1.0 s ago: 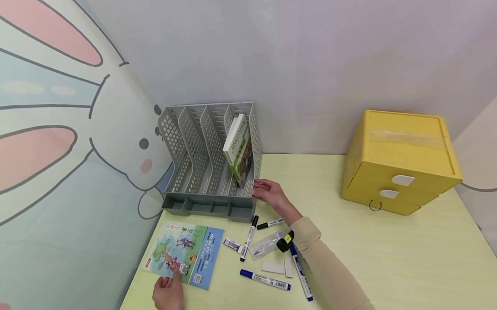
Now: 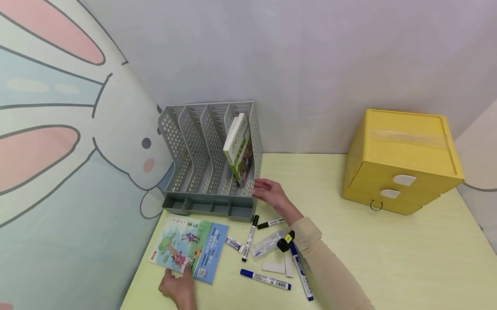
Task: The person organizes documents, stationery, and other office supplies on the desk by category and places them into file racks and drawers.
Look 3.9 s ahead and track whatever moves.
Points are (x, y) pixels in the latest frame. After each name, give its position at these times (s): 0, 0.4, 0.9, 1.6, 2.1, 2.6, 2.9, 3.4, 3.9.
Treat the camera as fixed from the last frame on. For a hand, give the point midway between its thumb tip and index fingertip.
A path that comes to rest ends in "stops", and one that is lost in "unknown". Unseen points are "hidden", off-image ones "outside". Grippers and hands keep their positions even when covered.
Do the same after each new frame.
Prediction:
picture book with blue band: (189, 248) (190, 246) (190, 243) (189, 241) (186, 242) (176, 240) (173, 237) (169, 226) hidden
left hand: (176, 272) (177, 268) (170, 269) (170, 266) (169, 263) (159, 262) (157, 262) (153, 256) unknown

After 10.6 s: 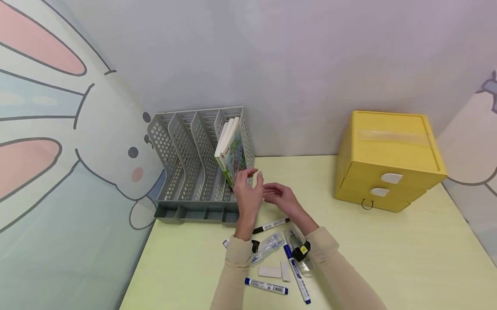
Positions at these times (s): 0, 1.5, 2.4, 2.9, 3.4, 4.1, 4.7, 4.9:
yellow drawer with white handle: (393, 177) (393, 177) (393, 177) (394, 177) (394, 178) (395, 180) (397, 184) (397, 186)
left hand: (259, 172) (330, 162) (367, 155) (371, 159) stops
right hand: (263, 192) (336, 197) (392, 193) (401, 186) (401, 182) (404, 184) (406, 198) (407, 203)

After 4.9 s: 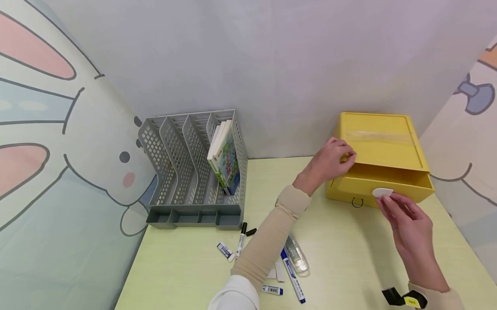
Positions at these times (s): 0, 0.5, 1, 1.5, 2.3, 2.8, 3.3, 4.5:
left hand: (359, 159) (359, 158) (359, 158) (359, 159) (358, 159) (358, 159) (359, 157) (305, 193)
right hand: (392, 200) (395, 214) (395, 220) (394, 223) (441, 222) (452, 199) (437, 199) (437, 199)

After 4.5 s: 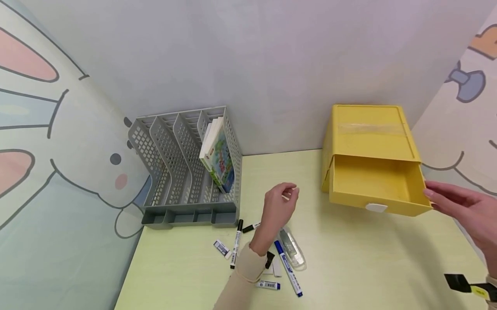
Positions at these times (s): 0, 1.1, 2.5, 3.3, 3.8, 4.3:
clear case with gray compass: (291, 246) (291, 246) (297, 241) (300, 242) (299, 223) (312, 199)
left hand: (299, 189) (287, 236) (298, 236) (300, 234) (299, 214) (312, 188)

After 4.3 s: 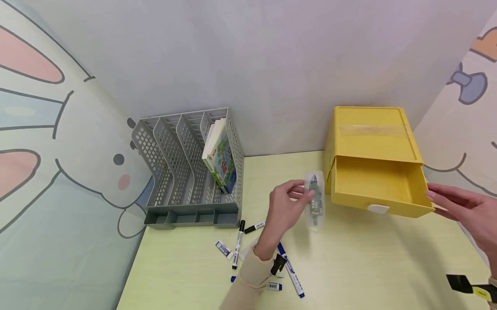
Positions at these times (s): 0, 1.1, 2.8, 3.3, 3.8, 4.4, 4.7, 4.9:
clear case with gray compass: (315, 199) (373, 182) hidden hidden hidden (399, 183) stops
left hand: (314, 189) (372, 170) unknown

